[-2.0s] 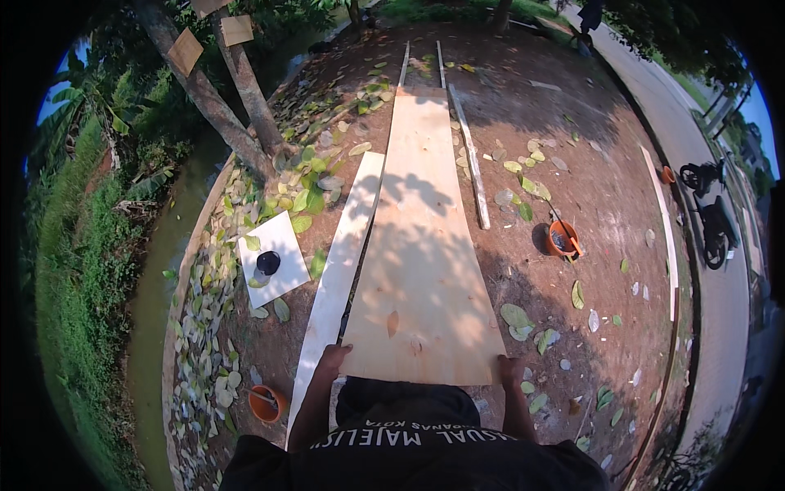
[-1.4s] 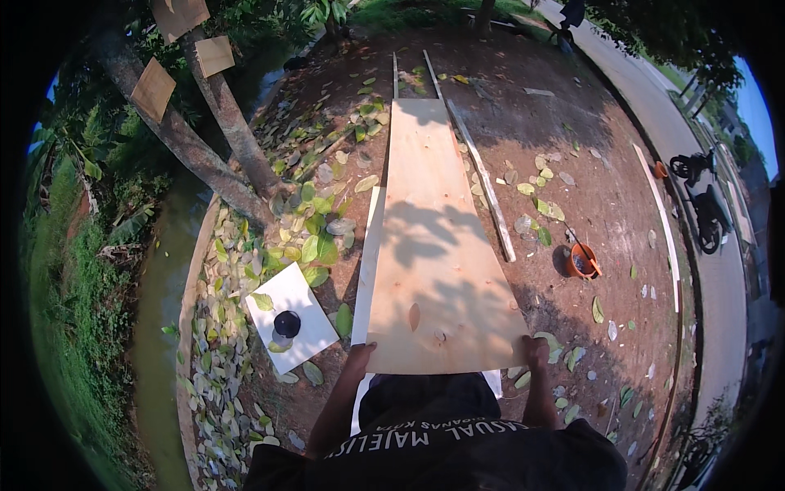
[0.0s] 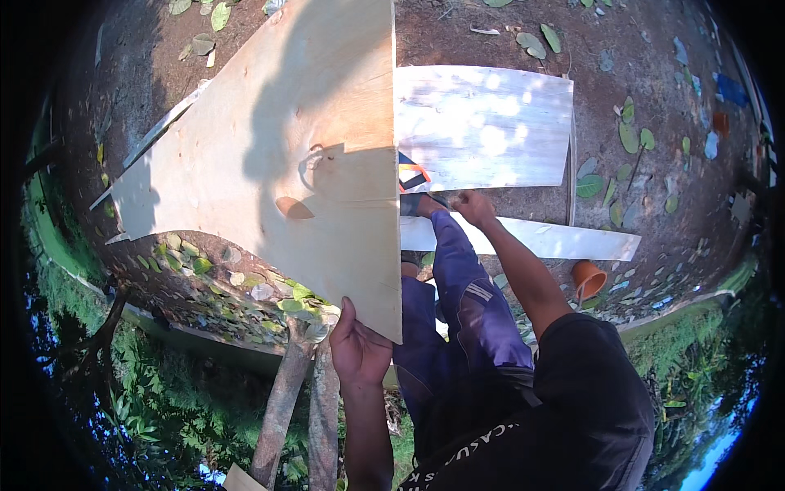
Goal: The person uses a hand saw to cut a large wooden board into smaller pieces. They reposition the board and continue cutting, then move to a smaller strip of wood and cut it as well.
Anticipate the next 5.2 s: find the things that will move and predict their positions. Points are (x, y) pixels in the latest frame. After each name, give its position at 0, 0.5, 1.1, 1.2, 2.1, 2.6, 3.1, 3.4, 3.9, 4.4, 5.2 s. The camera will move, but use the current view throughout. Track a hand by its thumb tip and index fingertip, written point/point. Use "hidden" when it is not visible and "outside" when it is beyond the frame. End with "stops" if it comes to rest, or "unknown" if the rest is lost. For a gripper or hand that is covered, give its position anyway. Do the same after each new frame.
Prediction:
large plywood sheet: (264, 160) (373, 171) (180, 177) stops
orange-handled hand saw: (408, 173) (391, 212) (371, 258) (349, 282) (202, 267) (158, 260) (117, 267) (101, 270) (81, 274) (94, 290) (85, 279)
left hand: (342, 300)/(356, 279) (409, 200)/(426, 190) (372, 328)/(379, 323) (375, 362)/(381, 358) (243, 385)/(245, 382) (150, 450)/(148, 450) (128, 414)/(130, 417) (116, 387)/(119, 390) (116, 340)/(122, 340) (110, 328)/(115, 327) (97, 303)/(98, 301)
right hand: (453, 204)/(463, 197) (433, 202)/(431, 192) (409, 274)/(410, 259) (386, 283)/(390, 272) (312, 251)/(324, 239) (168, 268)/(166, 256) (178, 235)/(183, 225) (152, 225)/(156, 221) (84, 283)/(84, 278) (99, 291)/(99, 284) (91, 280)/(95, 278)

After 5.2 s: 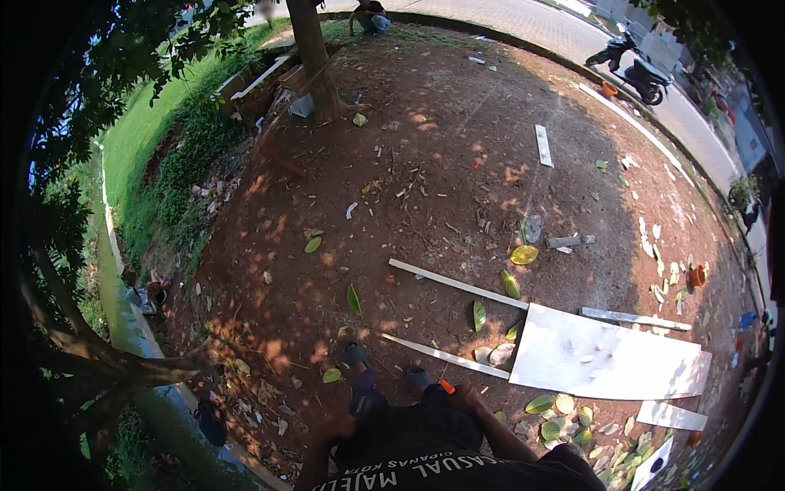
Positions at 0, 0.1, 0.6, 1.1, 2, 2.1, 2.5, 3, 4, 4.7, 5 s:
orange-handled hand saw: (438, 381) (440, 379) (402, 424) (378, 412) (368, 456) (377, 461) (449, 440) (455, 410) (456, 407) (457, 412) (459, 414)
long wooden strip with tapered end: (448, 357) (448, 357) (448, 357) (448, 357) (448, 357) (448, 357) (451, 359) (447, 353) (448, 346) (457, 341) (461, 338)
left hand: (354, 428)/(357, 425) (351, 412)/(356, 411) (336, 387)/(338, 390) (309, 382)/(308, 379) (324, 402)/(326, 400) (338, 397)/(338, 396) (405, 347)/(401, 353) (429, 344)/(427, 348) (424, 339)/(421, 343) (424, 333)/(419, 334) (424, 329)/(420, 330)
right hand: (444, 394)/(451, 395) (445, 393)/(451, 397) (394, 421)/(401, 424) (355, 436)/(363, 438) (350, 473)/(358, 478) (359, 477)/(365, 481) (434, 447)/(435, 452) (428, 404)/(438, 408) stops

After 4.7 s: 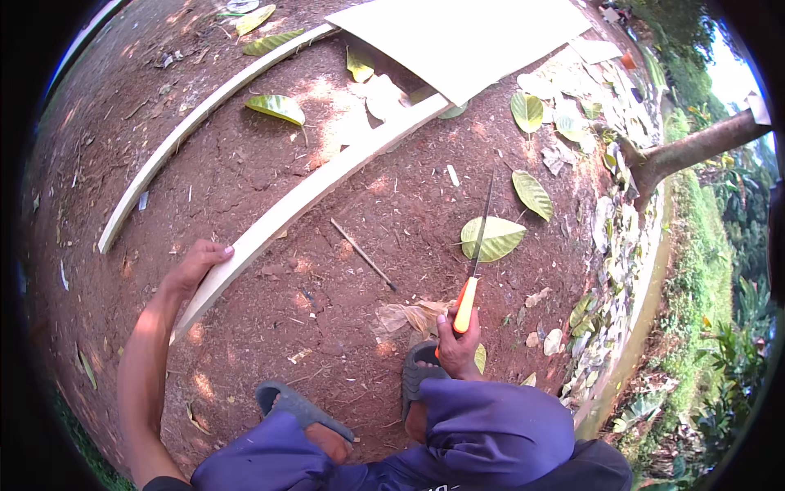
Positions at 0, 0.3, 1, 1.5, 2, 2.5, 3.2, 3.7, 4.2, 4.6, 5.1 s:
orange-handled hand saw: (475, 264) (486, 261) (336, 188) (280, 243) (280, 301) (280, 301) (270, 291) (248, 268) (237, 253) (254, 273) (250, 266)
long wooden strip with tapered end: (307, 194) (306, 183) (304, 213) (313, 216) (294, 231) stops
left hand: (228, 251)/(232, 265) (220, 246)/(225, 259) (241, 261)/(245, 274) (252, 253)/(258, 264) (247, 261)/(252, 275) (247, 262)/(252, 278) (255, 275)/(251, 276) (247, 289)/(230, 283) stops
right hand: (437, 318)/(448, 314) (437, 321)/(453, 314) (358, 280)/(359, 249) (309, 299)/(313, 267) (321, 357)/(313, 323) (323, 359)/(316, 324) (304, 341)/(300, 305) (281, 320)/(276, 284) (275, 315)/(270, 280) (291, 331)/(286, 295) (276, 323)/(276, 283)

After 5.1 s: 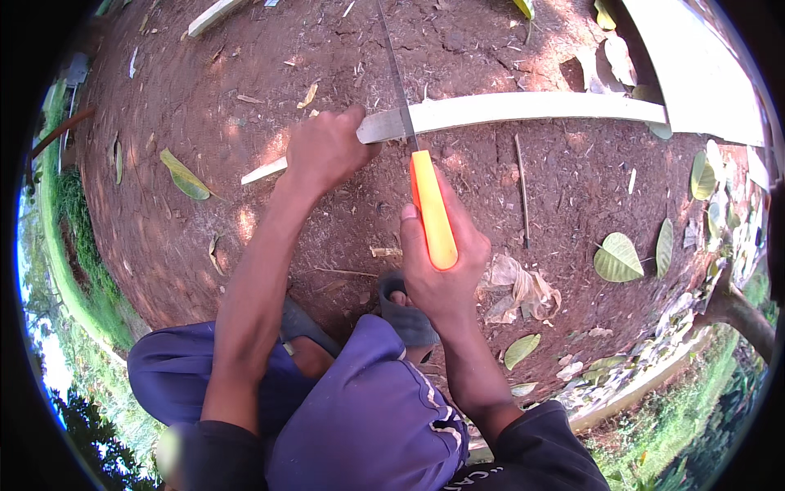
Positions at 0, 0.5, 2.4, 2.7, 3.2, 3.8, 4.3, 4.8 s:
orange-handled hand saw: (410, 133) (411, 126) (404, 97) (437, 231) (440, 240) (403, 109) (404, 134) (401, 94)
right hand: (405, 219)/(432, 171) (407, 211)/(427, 166) (401, 196)/(423, 155) (440, 298)/(458, 260) (440, 303)/(455, 267) (409, 205)/(429, 165) (412, 224)/(431, 182) (406, 180)/(423, 139)

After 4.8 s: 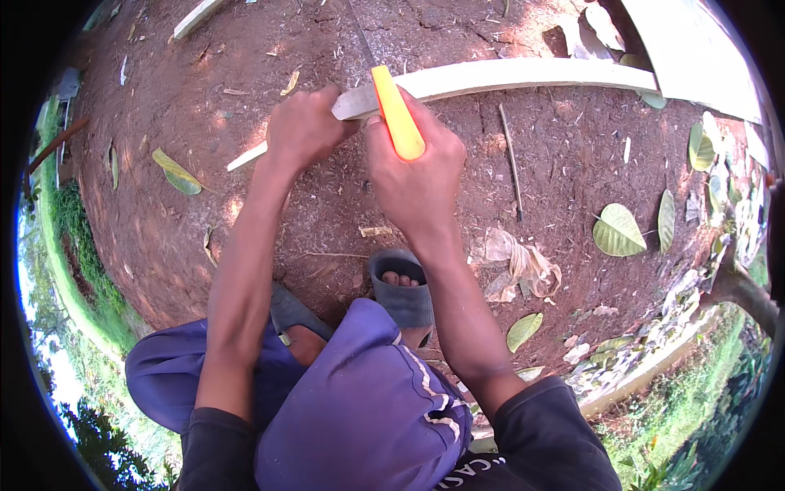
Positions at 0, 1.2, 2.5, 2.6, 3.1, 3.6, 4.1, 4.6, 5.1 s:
orange-handled hand saw: (375, 68) (433, 253) (377, 82) (408, 163) (423, 202) (426, 220) (426, 242) (429, 232) (442, 254)
right hand: (385, 151)/(401, 110) (449, 318)/(455, 280) (396, 164)/(406, 112) (425, 240)/(434, 193) (440, 267)/(448, 228) (444, 285)/(445, 247) (440, 304)/(450, 261) (440, 297)/(448, 256) (452, 313)/(460, 279)

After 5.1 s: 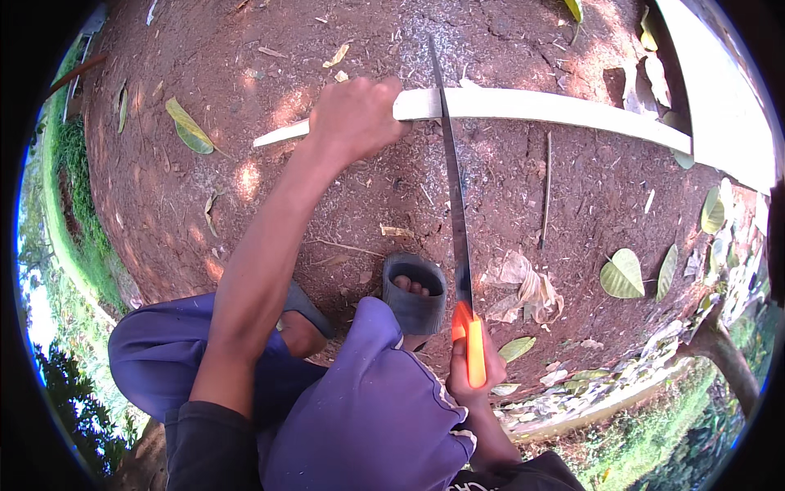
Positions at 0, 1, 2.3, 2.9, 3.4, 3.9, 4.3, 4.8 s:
orange-handled hand saw: (462, 270) (459, 283) (449, 134) (463, 265) (461, 276) (460, 268) (452, 260) (451, 278)
right hand: (461, 331)/(477, 300) (459, 345)/(469, 311) (457, 225)/(473, 182) (465, 330)/(476, 298) (460, 333)/(474, 301) (458, 335)/(477, 300) (453, 320)/(468, 286) (455, 341)/(469, 307)

